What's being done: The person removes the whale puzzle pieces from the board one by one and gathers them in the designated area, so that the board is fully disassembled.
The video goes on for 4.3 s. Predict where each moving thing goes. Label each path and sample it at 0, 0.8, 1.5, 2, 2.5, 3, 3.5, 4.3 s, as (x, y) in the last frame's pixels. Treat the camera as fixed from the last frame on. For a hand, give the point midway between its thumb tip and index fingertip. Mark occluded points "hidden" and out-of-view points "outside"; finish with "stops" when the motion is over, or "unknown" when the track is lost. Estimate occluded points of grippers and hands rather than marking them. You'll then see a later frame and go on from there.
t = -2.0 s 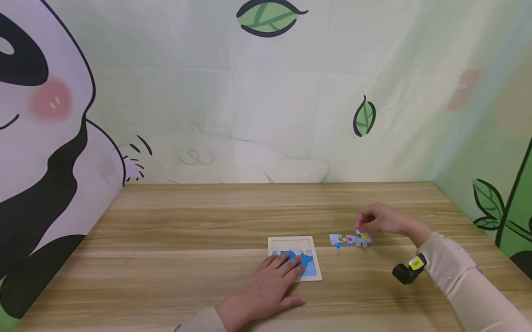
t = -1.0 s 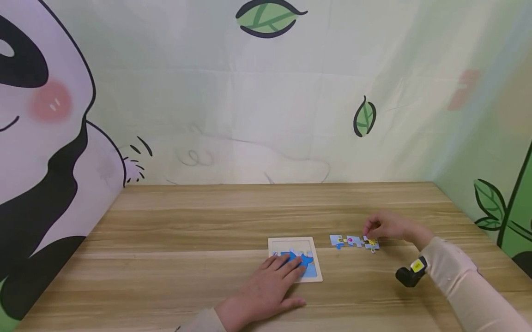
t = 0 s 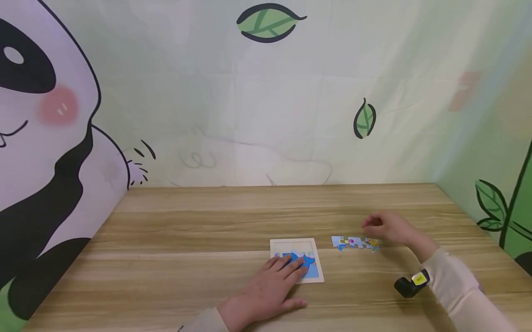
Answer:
left hand: (302, 274) (300, 271) (293, 270) (291, 273) stops
right hand: (352, 225) (328, 228) (308, 239) (299, 246) (297, 249) (298, 249) (298, 247) (303, 242)

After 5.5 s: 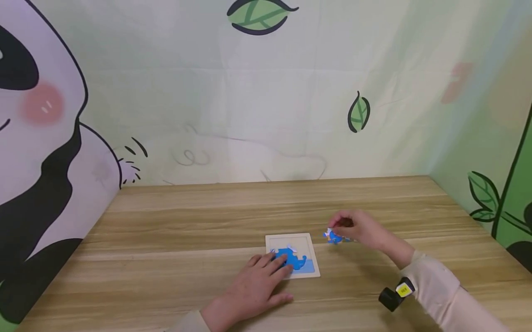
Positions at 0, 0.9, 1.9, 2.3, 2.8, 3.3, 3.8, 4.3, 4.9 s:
puzzle piece with whale tail: (333, 237) (353, 237) (369, 247) (372, 251) stops
right hand: (324, 225) (342, 227) (357, 234) (359, 238) (357, 239) (357, 240) (352, 235) (327, 228) (305, 231)

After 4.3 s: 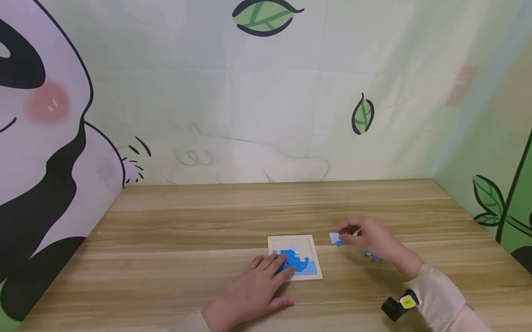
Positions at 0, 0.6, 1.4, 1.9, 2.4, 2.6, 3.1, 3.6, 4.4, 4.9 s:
blue whale body puzzle piece: (293, 256) (293, 256) (293, 256) (292, 256) (292, 256) (292, 257) (291, 255) (293, 253) (310, 245) (327, 243)
right hand: (330, 229) (308, 232) (290, 242) (287, 243) (287, 242) (287, 242) (287, 241) (288, 238) (304, 230) (320, 227)

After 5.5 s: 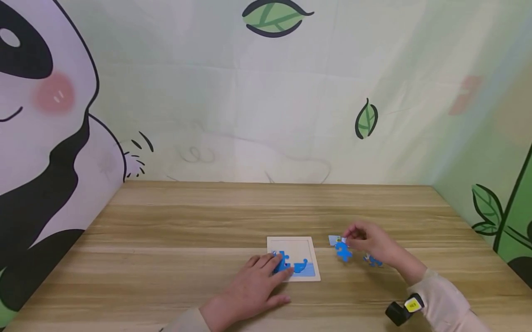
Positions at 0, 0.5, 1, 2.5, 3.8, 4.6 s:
blue whale body puzzle piece: (343, 251) (353, 255) (356, 259) stops
right hand: (335, 234) (343, 238) (345, 243) (306, 232) (279, 246) (279, 244)

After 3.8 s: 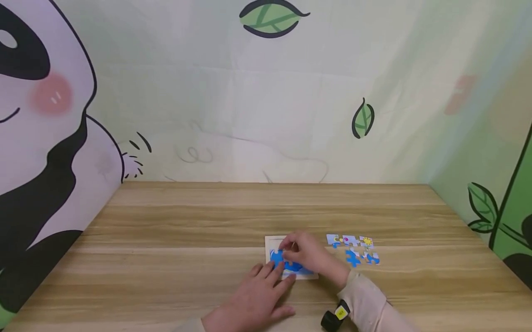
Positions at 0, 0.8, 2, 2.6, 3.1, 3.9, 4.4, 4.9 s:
blue whale head puzzle piece: (278, 255) (278, 255) (289, 245) (304, 239) (319, 241) (332, 253) stops
right hand: (277, 245) (278, 243) (287, 234) (301, 229) (315, 230) (326, 240) stops

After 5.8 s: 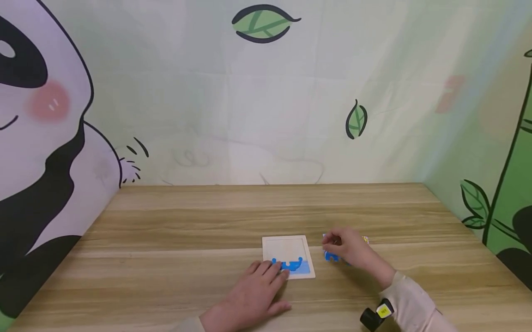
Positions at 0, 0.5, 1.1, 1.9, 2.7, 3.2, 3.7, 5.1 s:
light blue corner puzzle piece: (302, 267) (302, 267) (302, 267) (301, 267) (303, 266) (310, 261) (326, 253) (368, 265)
right hand: (315, 238) (303, 243) (296, 253) (296, 254) (299, 250) (305, 245) (318, 238) (355, 247)

